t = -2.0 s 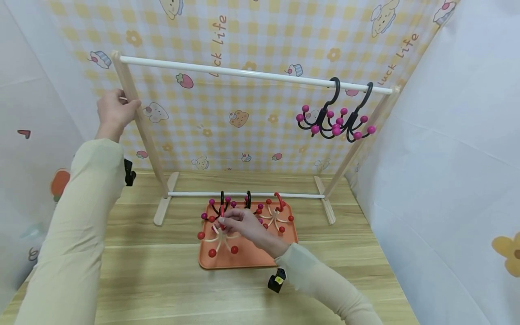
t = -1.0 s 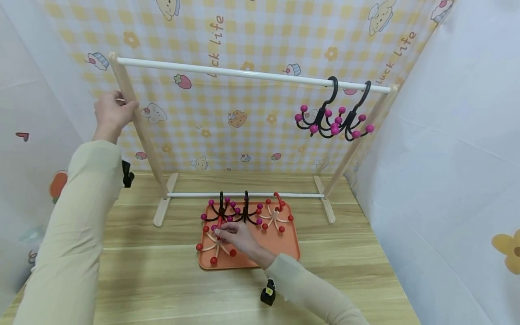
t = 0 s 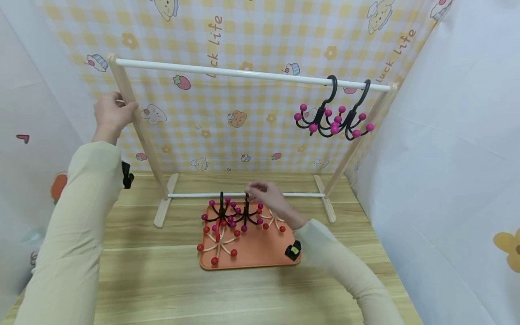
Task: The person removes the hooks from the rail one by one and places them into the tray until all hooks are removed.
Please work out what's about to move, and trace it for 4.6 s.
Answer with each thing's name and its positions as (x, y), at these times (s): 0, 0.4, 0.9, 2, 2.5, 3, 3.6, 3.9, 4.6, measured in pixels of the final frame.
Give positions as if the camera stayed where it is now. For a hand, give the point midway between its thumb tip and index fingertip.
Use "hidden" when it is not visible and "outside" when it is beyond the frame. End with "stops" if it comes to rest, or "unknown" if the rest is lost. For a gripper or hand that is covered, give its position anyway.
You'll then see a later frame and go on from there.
black multi-prong hook with pink balls: (319, 116) (319, 116) (319, 116) (317, 109) (310, 125) (294, 154) (280, 179) (272, 191) (258, 217)
right hand: (242, 189) (278, 133) (337, 86) (325, 79) (317, 92) (299, 126) (282, 155) (273, 171) (257, 202)

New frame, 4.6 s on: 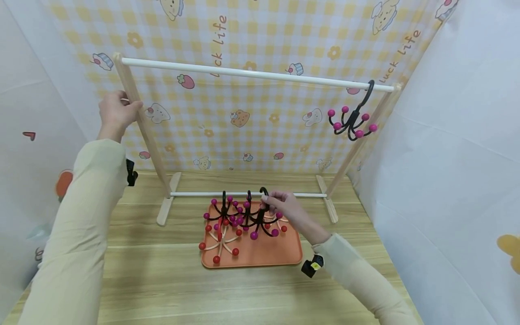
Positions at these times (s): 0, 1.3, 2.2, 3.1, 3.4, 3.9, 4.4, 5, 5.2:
black multi-prong hook with pink balls: (261, 216) (250, 237) stops
right hand: (260, 201) (247, 230) (247, 234) (299, 165) (322, 134) (369, 102) (360, 96) (363, 86) (367, 81)

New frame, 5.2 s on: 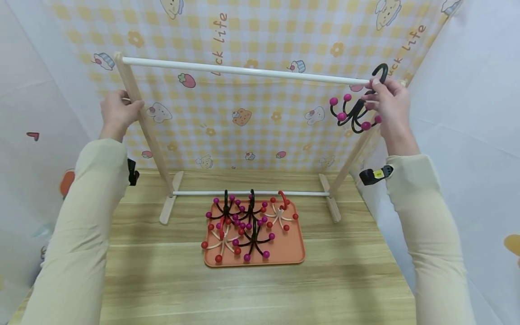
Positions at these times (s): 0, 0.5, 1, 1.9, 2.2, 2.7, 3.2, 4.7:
black multi-prong hook with pink balls: (357, 108) (350, 130) (336, 153) (314, 188) (304, 201) (293, 220) (286, 233) (283, 242)
right hand: (370, 78) (362, 95) (345, 123) (320, 166) (310, 181) (297, 205) (289, 221) (283, 231)

